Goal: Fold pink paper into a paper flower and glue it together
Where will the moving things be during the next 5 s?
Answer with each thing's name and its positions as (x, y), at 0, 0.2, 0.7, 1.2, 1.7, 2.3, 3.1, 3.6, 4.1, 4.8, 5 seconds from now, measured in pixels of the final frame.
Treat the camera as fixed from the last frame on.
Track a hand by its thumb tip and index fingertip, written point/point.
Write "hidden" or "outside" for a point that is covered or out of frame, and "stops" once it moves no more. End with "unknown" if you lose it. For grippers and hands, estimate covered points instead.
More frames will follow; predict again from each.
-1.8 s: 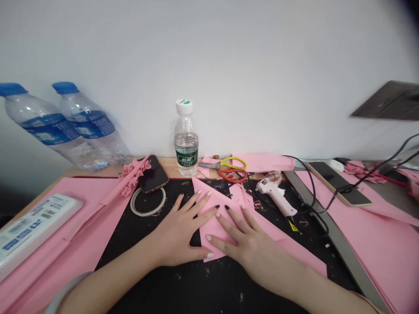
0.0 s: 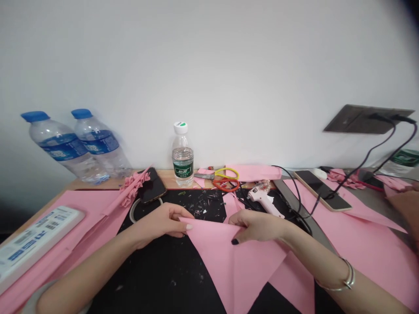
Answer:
pink square paper sheet: (232, 257) (233, 260) (234, 259) (231, 260) (234, 261) (227, 256) (213, 240) (214, 240) stops
left hand: (194, 227)/(196, 223) (191, 234)/(198, 235) (191, 235)/(189, 243) (208, 248)/(204, 266) (208, 250)/(198, 258) (205, 233)/(194, 237) (231, 286)/(241, 276) (228, 294)/(245, 286) (228, 289)/(241, 287) (230, 290)/(244, 290) (230, 291)/(244, 289)
right hand: (237, 244)/(230, 243) (236, 245)/(227, 245) (236, 245)/(227, 244) (232, 248)/(228, 246) (233, 251)/(229, 246) (230, 236)/(235, 233) (230, 231)/(231, 230) stops

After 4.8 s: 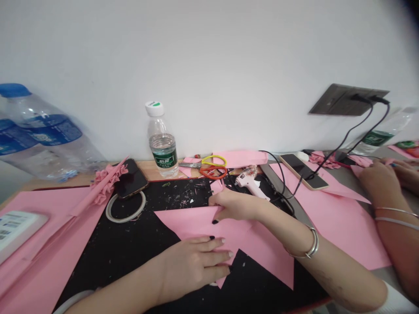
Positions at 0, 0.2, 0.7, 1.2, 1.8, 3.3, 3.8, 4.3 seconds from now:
pink square paper sheet: (204, 227) (205, 227) (196, 226) (203, 224) (222, 234) (214, 233) (208, 219) (200, 212)
pink square paper sheet: hidden hidden hidden hidden hidden hidden (209, 218) (200, 210)
left hand: (217, 275)/(231, 272) (218, 275)/(232, 271) (223, 281)/(238, 268) (224, 275)/(235, 266) (218, 267)/(227, 229) (172, 222)/(179, 209) unknown
right hand: (217, 220)/(219, 217) (217, 220)/(220, 217) (215, 232)/(204, 213) (221, 232)/(211, 208) (238, 227)/(232, 205) (249, 218)/(238, 205) (247, 192)/(255, 201) (249, 184)/(242, 178)

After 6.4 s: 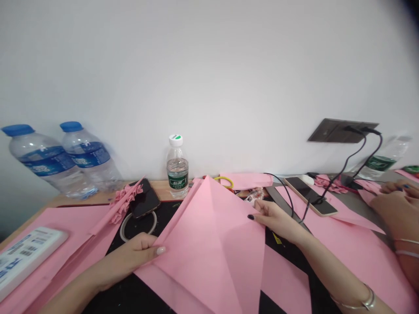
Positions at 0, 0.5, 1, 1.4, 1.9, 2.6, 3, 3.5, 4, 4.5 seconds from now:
pink square paper sheet: hidden hidden (208, 280) (214, 260) (212, 229) (204, 210) (199, 204) (198, 214) (205, 221) (193, 214)
pink square paper sheet: (216, 242) (184, 244) (107, 217) stops
right hand: (251, 214)/(265, 216) (238, 203)/(234, 203) (178, 219)/(170, 203) (262, 220)/(255, 211) (258, 211)/(250, 207) (242, 219)/(240, 231) (236, 223)/(233, 238) (229, 240)/(227, 244) (214, 238)/(216, 268) (235, 214)/(242, 242)

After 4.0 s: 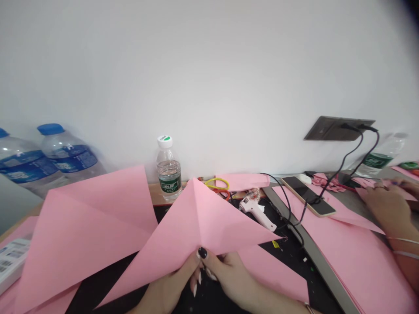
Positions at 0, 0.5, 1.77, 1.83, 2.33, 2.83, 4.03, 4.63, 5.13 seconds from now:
pink square paper sheet: (196, 227) (184, 220) (219, 208) (221, 207) (201, 237) (204, 234) (206, 244) (201, 231) (209, 226)
left hand: (201, 249)/(196, 277) (192, 237)/(192, 267) (168, 221)/(178, 244) (165, 220)/(177, 242) (179, 230)/(215, 270) (196, 261)/(205, 242) (175, 221)/(182, 209) (160, 230)/(170, 226) (139, 228)/(134, 237)
right hand: (205, 247)/(207, 279) (229, 218)/(237, 249) unknown

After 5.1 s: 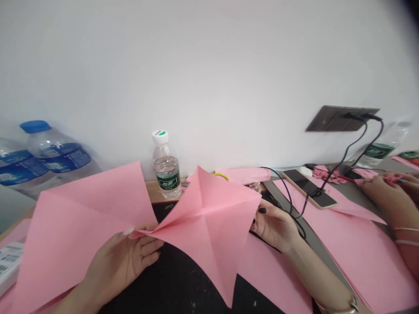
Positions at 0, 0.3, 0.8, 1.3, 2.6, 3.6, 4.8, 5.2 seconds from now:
pink square paper sheet: (209, 222) (227, 239) (219, 210) (203, 237) (199, 240) (232, 203) (201, 217) (214, 203)
left hand: (138, 227)/(133, 237) (152, 244)/(165, 246) (169, 259)/(189, 250) (210, 267)/(207, 286) (200, 262)/(190, 304) (159, 224)/(176, 235) (181, 236)/(188, 234) (169, 228)/(150, 205)

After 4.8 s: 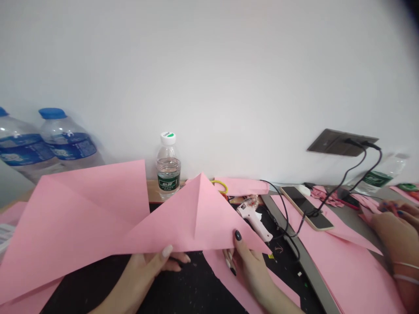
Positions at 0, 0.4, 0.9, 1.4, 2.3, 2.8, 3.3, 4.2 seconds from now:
pink square paper sheet: (196, 222) (211, 209) (205, 218) (207, 219) (208, 221) (207, 217) (211, 211) (222, 266)
left hand: (174, 240)/(180, 238) (163, 230)/(148, 203) (166, 238)/(157, 215) (170, 239)/(167, 216) (176, 242)/(183, 213) (177, 241)/(182, 243) (146, 218)/(169, 207) (177, 293)/(195, 239)
right hand: (235, 231)/(237, 266) (245, 224)/(243, 248) (244, 221)/(246, 239) (248, 219)/(251, 233) (248, 216)/(246, 223) (246, 215)/(238, 217) (242, 218)/(241, 238) (240, 233)/(230, 213)

